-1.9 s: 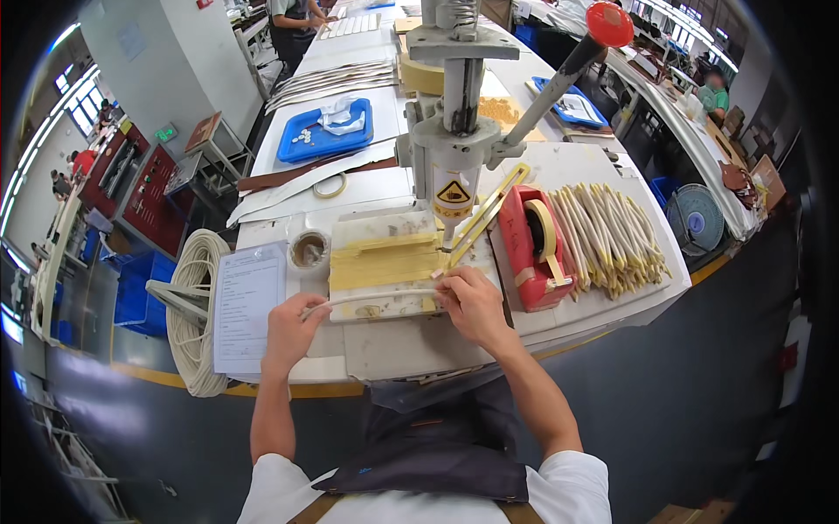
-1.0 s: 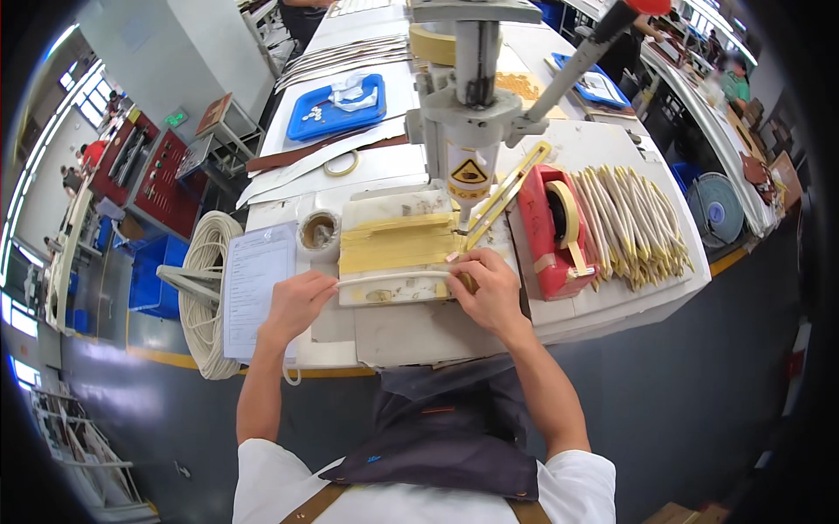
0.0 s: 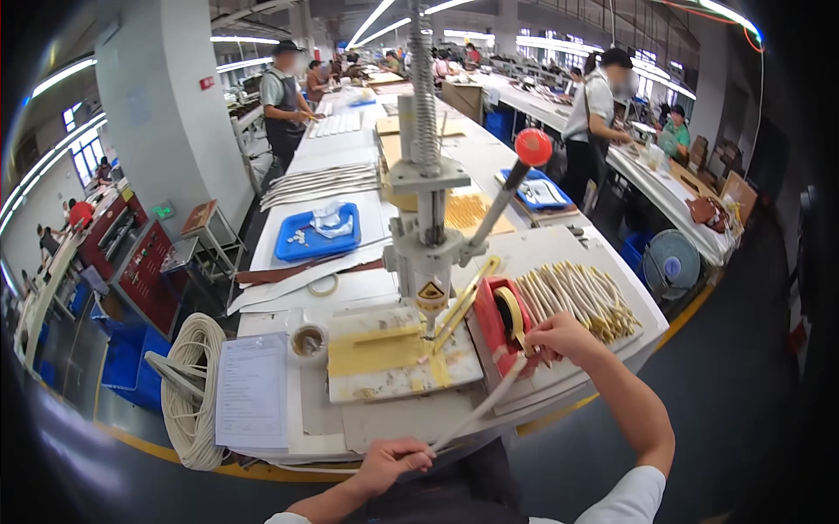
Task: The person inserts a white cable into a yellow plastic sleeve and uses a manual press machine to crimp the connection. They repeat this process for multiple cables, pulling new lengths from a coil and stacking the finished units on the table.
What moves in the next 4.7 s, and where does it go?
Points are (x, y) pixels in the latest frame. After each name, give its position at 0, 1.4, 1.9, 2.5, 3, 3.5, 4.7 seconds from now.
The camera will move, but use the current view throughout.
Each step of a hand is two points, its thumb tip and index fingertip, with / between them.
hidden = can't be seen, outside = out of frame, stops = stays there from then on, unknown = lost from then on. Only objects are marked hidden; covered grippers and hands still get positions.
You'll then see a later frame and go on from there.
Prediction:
long white cable: (430, 451) (415, 439) (425, 429) (439, 434) (439, 438) (435, 452) (451, 447)
short white cable with yellow tips: (488, 403) (461, 369) (487, 360) (518, 367) (521, 376) (547, 404) (533, 412)
strip of yellow tape: hidden (531, 365) (541, 354) (458, 433) (454, 431) (461, 443) (472, 447)
left hand: (425, 457)/(431, 456) (415, 441)/(418, 441) (424, 433)/(429, 429) (445, 435)/(450, 427) (445, 438)/(450, 428) (464, 446)/(453, 442) (448, 450)/(455, 435)
right hand: (530, 340)/(531, 349) (531, 366)/(537, 377) (547, 360)/(549, 366) (462, 437)/(477, 436) (460, 436)/(477, 432) (475, 439)/(480, 429) (477, 444)/(469, 436)

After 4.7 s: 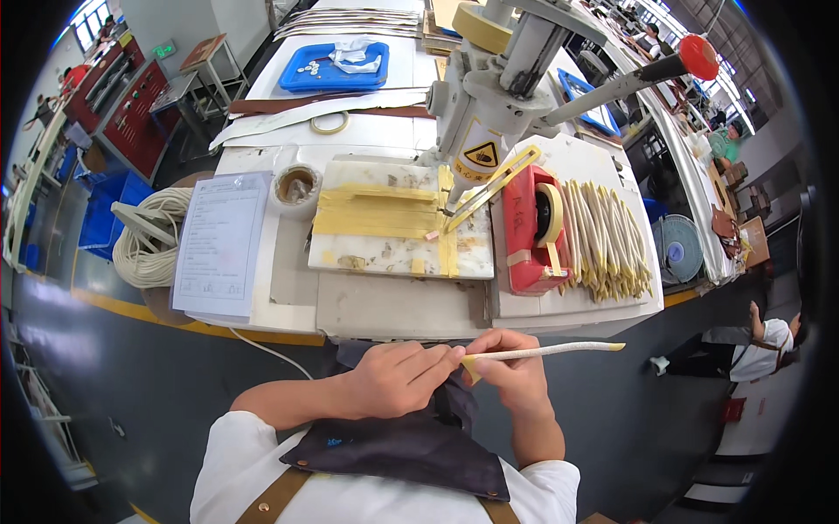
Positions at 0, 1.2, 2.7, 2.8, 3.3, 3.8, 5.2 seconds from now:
long white cable: (446, 360) (451, 372) (382, 275) (386, 264) (389, 247) (404, 242) (418, 240)
short white cable with yellow tips: (548, 350) (547, 333) (479, 219) (484, 212) (491, 188) (496, 190) (477, 206)
strip of yellow tape: (469, 368) (469, 362) (426, 251) (431, 243) (436, 226) stops
left hand: (440, 362)/(457, 350) (466, 381)/(461, 367) (378, 289)/(378, 280) (379, 274)/(381, 262) (385, 255)/(389, 247) (391, 254)/(400, 243) (399, 253)/(418, 238)
right hand: (475, 366)/(467, 351) (474, 363)/(481, 332) (476, 219)/(478, 204) (470, 215)/(484, 195) (463, 207)/(478, 195) (462, 214)/(472, 198) (462, 216)/(468, 210)

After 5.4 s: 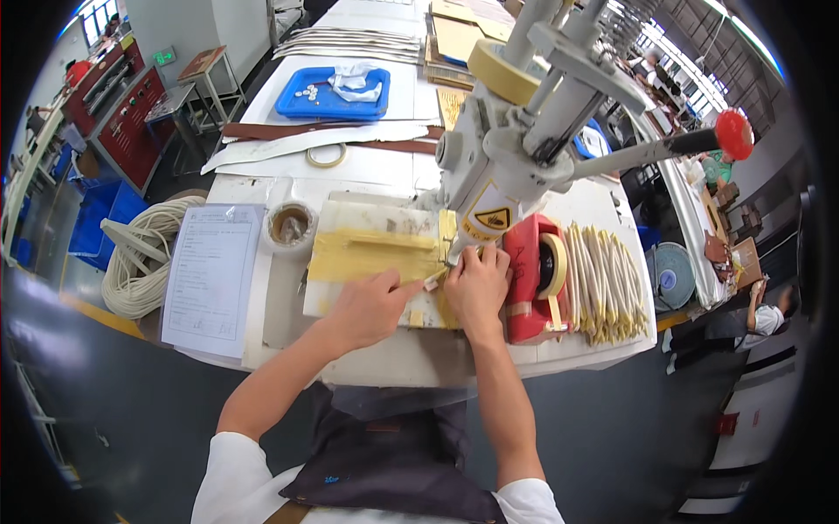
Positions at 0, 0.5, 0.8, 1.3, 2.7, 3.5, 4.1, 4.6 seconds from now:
long white cable: (419, 284) (422, 284) (421, 284) (425, 280) (405, 276) (396, 269) (412, 342) (419, 366)
short white cable with yellow tips: (469, 259) (470, 256) (468, 257) (499, 231) (503, 227) (499, 224) (440, 384) (416, 390)
left hand: (398, 301)/(419, 286) (402, 303)/(422, 285) (403, 300)/(424, 285) (403, 301)/(431, 282) (398, 291)/(404, 265) (397, 283)/(392, 275) (413, 356)/(419, 346) (416, 377)/(425, 370)
right hand: (460, 262)/(467, 256) (462, 263)/(468, 258) (461, 263)/(465, 254) (456, 270)/(468, 244) (735, 117)/(686, 77) (464, 271)/(462, 260) (450, 369)/(461, 351) (435, 358)/(431, 347)

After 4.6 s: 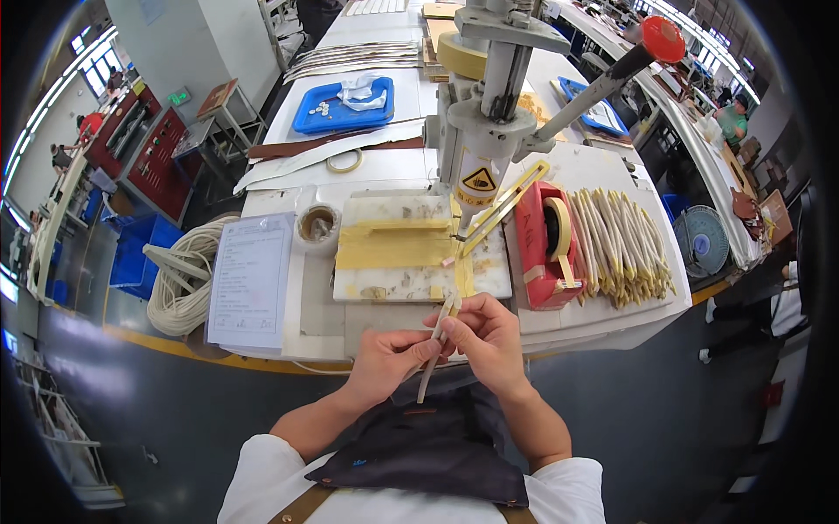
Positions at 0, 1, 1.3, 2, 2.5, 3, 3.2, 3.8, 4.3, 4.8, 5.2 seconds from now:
long white cable: (437, 333) (445, 361) (446, 357) (422, 349) (414, 354) (425, 353) (428, 353) (441, 369) (441, 374) (435, 390) (454, 402)
short white cable with yellow tips: (434, 354) (512, 307) (524, 307) (613, 228) hidden hidden hidden hidden hidden hidden hidden
short white cable with yellow tips: hidden (502, 314) (512, 308) (489, 278) (481, 281) (494, 288) (499, 289) (532, 314) (537, 325) (553, 358) (545, 332)
strip of yellow tape: hidden hidden hidden hidden hidden (568, 303) (569, 305) (457, 370) (456, 371) (462, 388) (472, 392)
left hand: (434, 344)/(445, 339) (438, 368)/(449, 365) (434, 365)/(444, 364) (413, 355)/(426, 355) (408, 358)/(421, 358) (419, 358)/(430, 357) (423, 361)/(436, 360) (446, 376)/(455, 361) (447, 379)/(457, 365) (460, 391)/(455, 371) (466, 403)/(468, 399)
right hand: (448, 321)/(445, 312) (565, 257)/(546, 251) (565, 265)/(547, 259) (631, 247)/(632, 241) (570, 267)/(567, 277) (570, 306)/(563, 314) (575, 305)/(571, 314) (459, 374)/(474, 378) (463, 375)/(476, 377) (479, 392)/(482, 382) (482, 372)/(478, 368)

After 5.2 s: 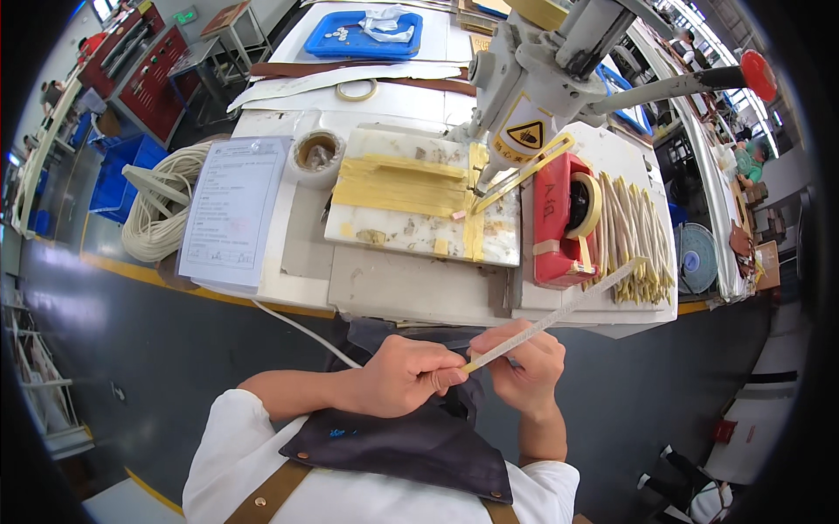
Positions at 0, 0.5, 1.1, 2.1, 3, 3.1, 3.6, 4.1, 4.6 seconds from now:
long white cable: (448, 375) (454, 387) (441, 351) (439, 358) (399, 286) (402, 274) (429, 224) (428, 222) (440, 221)
short white cable with yellow tips: (557, 316) (534, 347) (540, 350) (542, 335) (506, 222) (506, 213) (524, 173) (502, 191) (500, 191)
strip of yellow tape: (469, 367) (475, 371) (461, 351) (462, 350) (448, 259) (448, 250) (463, 213) (466, 207) (467, 207)
left hand: (462, 379)/(463, 373) (464, 391)/(464, 395) (440, 358)/(451, 335) (451, 365)/(447, 351) (392, 294)/(392, 280) (400, 281)/(400, 271) (417, 240)/(424, 224) (415, 235)/(416, 231) (434, 228)/(433, 225)
right hand: (481, 345)/(480, 341) (475, 357)/(490, 298) (466, 362)/(466, 345) (456, 363)/(459, 346) (490, 225)/(481, 234) (488, 216)/(483, 228) (498, 185)/(508, 182) (496, 188)/(502, 187) (498, 188)/(502, 192)

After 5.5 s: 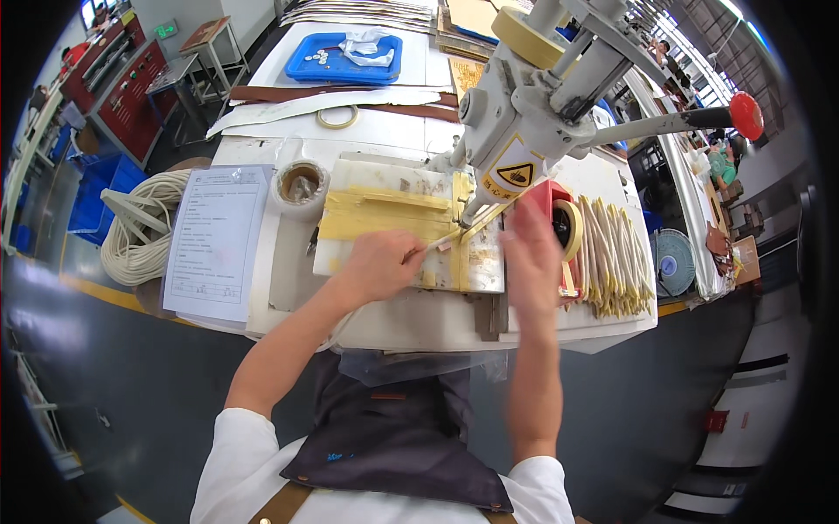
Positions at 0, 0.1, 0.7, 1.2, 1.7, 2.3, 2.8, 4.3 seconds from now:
long white cable: (422, 250) (422, 251) (417, 252) (413, 236) (404, 220) (404, 219) (396, 220) (408, 423)
short white cable with yellow tips: (498, 208) (499, 207) (505, 199) (510, 196) (510, 196) (512, 195) (647, 249) hidden
press lever with red knob: (676, 123) (676, 123) (655, 200) (681, 165) (671, 120) stops
left hand: (421, 254)/(418, 252) (421, 255)/(418, 252) (416, 257)/(414, 252) (409, 244)/(407, 232) (398, 228)/(403, 220) (397, 226)/(401, 216) (390, 232)/(395, 222) (395, 429)/(402, 417)
right hand: (505, 232)/(522, 196) (601, 202)/(621, 171) (747, 260)/(718, 271) (770, 181)/(735, 144) (498, 247)/(492, 222) (473, 237)/(476, 225) (639, 303)/(648, 310) (588, 376)/(587, 356)

